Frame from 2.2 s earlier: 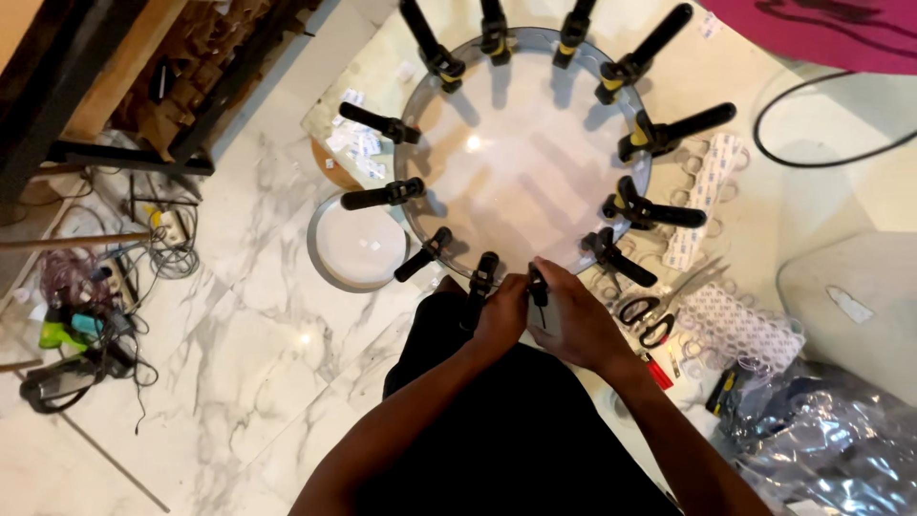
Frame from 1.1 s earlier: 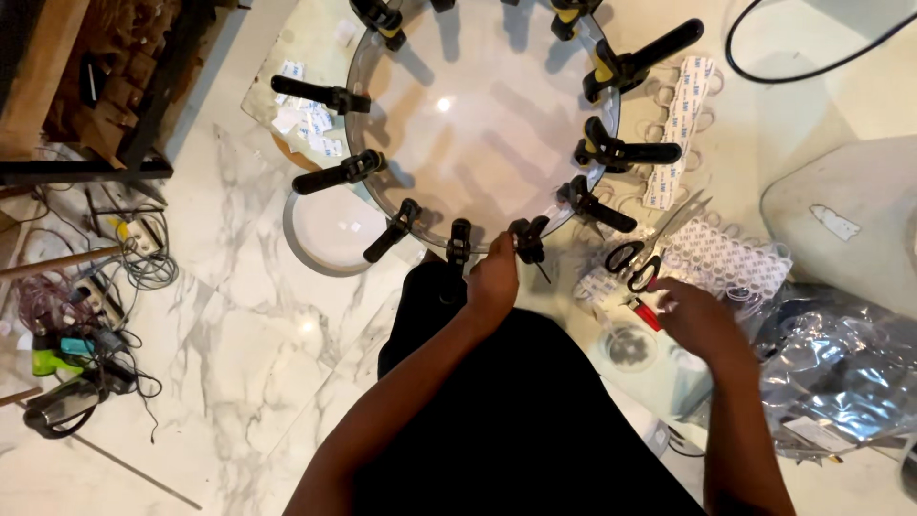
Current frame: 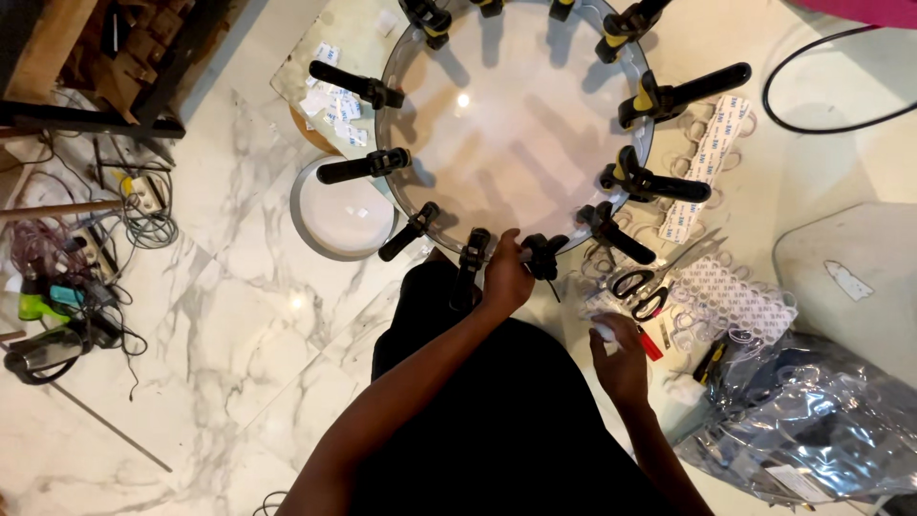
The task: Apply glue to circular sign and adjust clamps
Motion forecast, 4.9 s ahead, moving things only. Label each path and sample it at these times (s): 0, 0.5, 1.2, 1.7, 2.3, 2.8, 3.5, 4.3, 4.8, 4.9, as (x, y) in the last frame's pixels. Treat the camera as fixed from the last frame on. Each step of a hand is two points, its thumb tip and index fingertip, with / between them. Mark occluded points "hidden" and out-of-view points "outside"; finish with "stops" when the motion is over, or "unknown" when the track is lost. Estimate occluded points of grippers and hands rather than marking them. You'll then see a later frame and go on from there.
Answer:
small white glue bottle: (605, 331) (601, 293) (625, 286) (618, 267) (585, 248) (584, 247) (607, 261) (571, 311) (560, 306) (562, 306)
short thin black wire: (555, 291) (555, 291) (551, 281) (508, 285) (511, 285) (512, 285) (521, 287) (534, 291) stops
left hand: (523, 265)/(516, 227) (521, 263)/(512, 225) (568, 277)/(548, 297) (510, 295)/(510, 313) (515, 296)/(516, 315) (515, 297)/(519, 317) (526, 299)/(530, 316) (543, 298)/(527, 308) (545, 300)/(518, 264) (547, 302)/(517, 263)
right hand: (592, 329)/(596, 318) (595, 304)/(602, 295) (637, 283)/(623, 287) (624, 268)/(615, 270) (578, 244)/(579, 244) (578, 243)/(581, 236) (595, 258)/(596, 252) (561, 305)/(562, 297) (555, 307)/(560, 288) (554, 307)/(559, 288)

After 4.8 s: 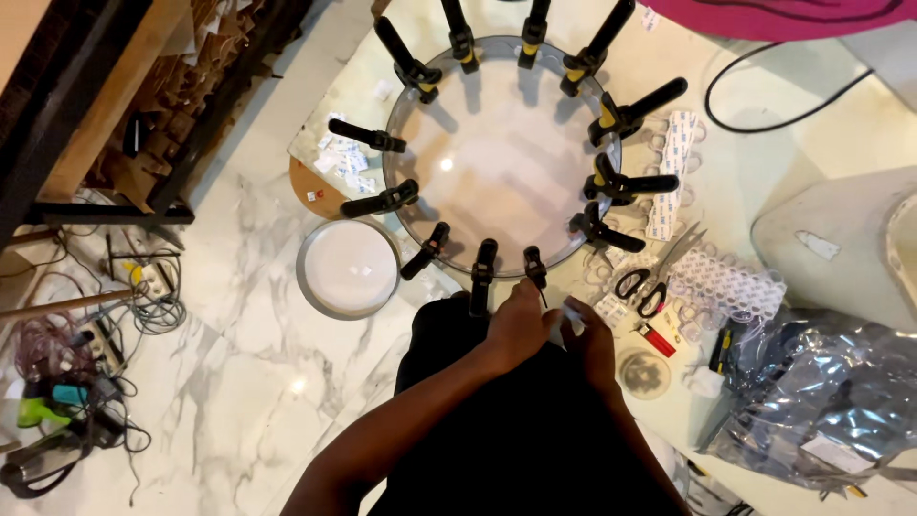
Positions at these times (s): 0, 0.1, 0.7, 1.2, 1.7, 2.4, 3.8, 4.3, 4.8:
small white glue bottle: (570, 315) (572, 315) (574, 308) (596, 299) (572, 286) (565, 300) hidden hidden hidden
left hand: (556, 306)/(526, 280) (558, 309)/(525, 280) (551, 306)/(528, 249) (551, 309)/(552, 240) (564, 299)/(580, 240) (531, 312)/(543, 260) (505, 292)/(510, 282) (532, 309)/(529, 269) (569, 321)/(564, 243)
right hand: (566, 317)/(567, 299) (565, 318)/(567, 300) (568, 304)/(568, 292) (586, 293)/(592, 279) (566, 289)/(567, 273) (559, 305)/(563, 291) (630, 237)/(588, 214) (619, 238)/(590, 220) (621, 242)/(598, 225)

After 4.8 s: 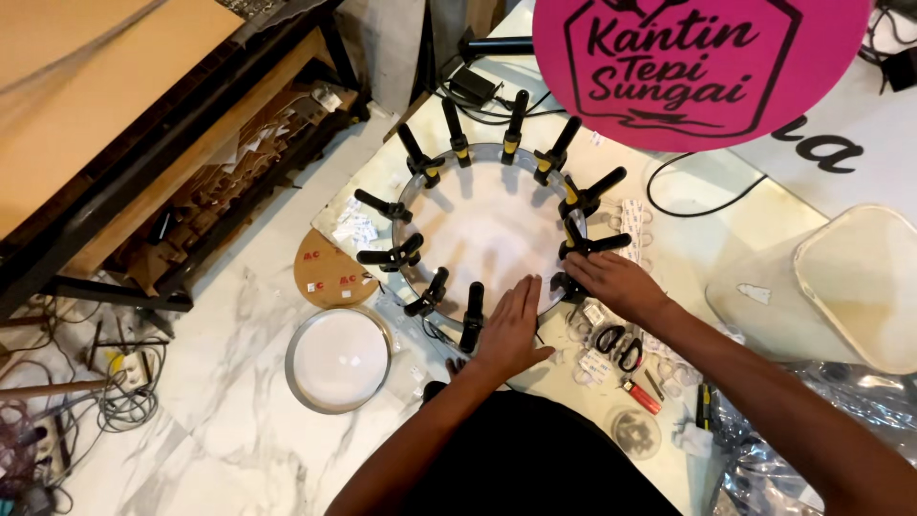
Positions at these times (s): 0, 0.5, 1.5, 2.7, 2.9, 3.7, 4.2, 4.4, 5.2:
black spring clamp with orange tips: (530, 311) (536, 311) (542, 310) (484, 375) (447, 372) (483, 371) (494, 365) (494, 358) (490, 371)
black spring clamp with orange tips: (570, 285) (568, 288) (570, 289) (516, 329) (477, 331) (513, 329) (524, 321) (519, 311) (524, 340)
left hand: (549, 351)/(540, 278) (550, 340)/(534, 276) (561, 332)/(540, 266) (473, 346)/(508, 318) (435, 350)/(464, 322) (476, 349)/(506, 322) (492, 339)/(520, 313) (504, 333)/(521, 305) (510, 354)/(530, 330)
right hand: (586, 280)/(566, 266) (589, 287)/(558, 262) (597, 287)/(562, 268) (528, 378)/(559, 292) (562, 307)/(557, 295) (538, 304)/(548, 299) (537, 303)/(547, 299) (538, 303)/(544, 302) (583, 313)/(535, 308)

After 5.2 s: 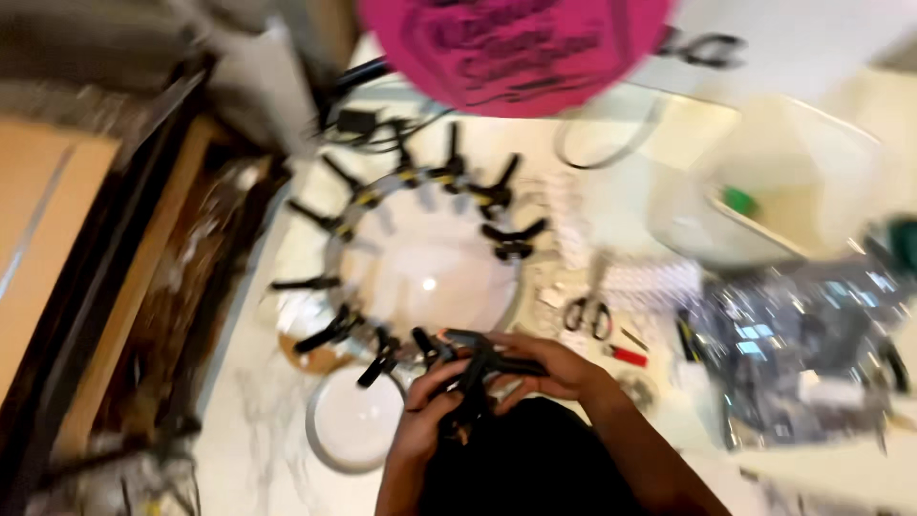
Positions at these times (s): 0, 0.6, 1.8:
black spring clamp with orange tips: (461, 407) (518, 365) (505, 387)
black spring clamp with orange tips: (486, 358) (560, 336) (542, 351)
left hand: (461, 395)/(472, 363) (514, 357)/(526, 324) (501, 371)/(524, 327)
right hand: (513, 328)/(474, 336) (645, 311)/(619, 337) (588, 320)/(577, 349)

